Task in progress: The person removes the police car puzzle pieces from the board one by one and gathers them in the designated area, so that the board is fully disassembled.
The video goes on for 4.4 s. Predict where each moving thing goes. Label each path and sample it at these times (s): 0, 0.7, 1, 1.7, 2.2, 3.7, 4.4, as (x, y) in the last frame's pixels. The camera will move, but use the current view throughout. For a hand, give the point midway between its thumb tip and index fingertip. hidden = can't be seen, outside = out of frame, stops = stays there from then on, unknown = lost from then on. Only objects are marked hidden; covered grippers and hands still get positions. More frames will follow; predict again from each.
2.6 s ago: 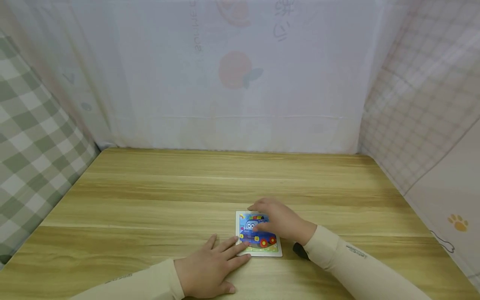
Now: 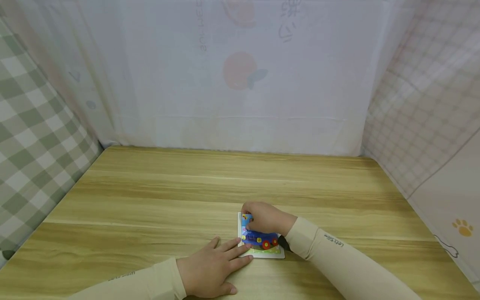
blue corner puzzle piece with yellow mark: (247, 220) (247, 220) (247, 221) (247, 222) (246, 223) (273, 208) (290, 211)
right hand: (249, 226) (250, 227) (249, 228) (251, 229) (250, 229) (276, 210) (294, 211)

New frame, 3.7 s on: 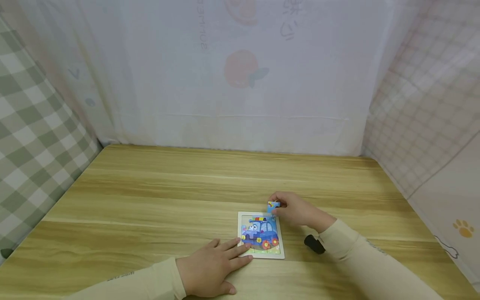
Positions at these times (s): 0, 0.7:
blue corner puzzle piece with yellow mark: (273, 208) (290, 210)
right hand: (276, 210) (294, 211)

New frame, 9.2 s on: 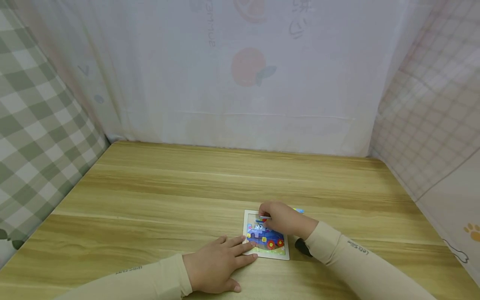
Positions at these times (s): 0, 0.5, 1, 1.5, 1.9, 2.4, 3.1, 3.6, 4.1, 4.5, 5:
puzzle piece with red and yellow siren: (263, 219) (263, 219) (263, 220) (263, 220) (264, 219) (271, 210) (290, 204) (305, 206) (314, 209) (315, 213) (315, 214)
right hand: (268, 225) (267, 226) (265, 228) (267, 227) (266, 227) (271, 217) (291, 207) (309, 208) (316, 210) (318, 214) (318, 216)

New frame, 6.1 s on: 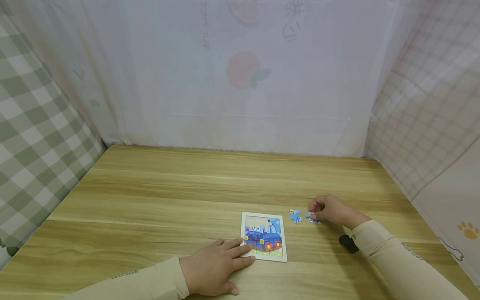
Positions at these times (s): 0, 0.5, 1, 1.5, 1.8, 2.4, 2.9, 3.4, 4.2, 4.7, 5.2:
right hand: (316, 218) (298, 210) (281, 219) (274, 223) (273, 224) (272, 226) (271, 225) (271, 226) (272, 225) (275, 226) (276, 228)

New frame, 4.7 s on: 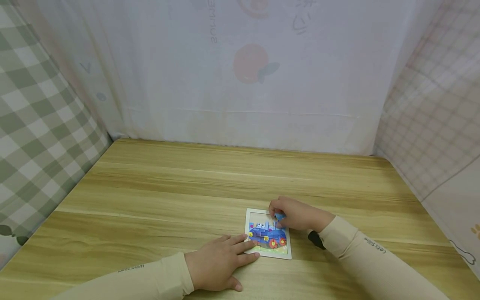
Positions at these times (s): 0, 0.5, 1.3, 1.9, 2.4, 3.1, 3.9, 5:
blue corner puzzle piece with white cloud: (280, 218) (279, 220) (281, 220) (279, 221) (280, 219) (293, 207) (323, 204) (339, 216)
right hand: (279, 224) (281, 225) (282, 226) (282, 227) (283, 225) (292, 212) (324, 207) (343, 218)

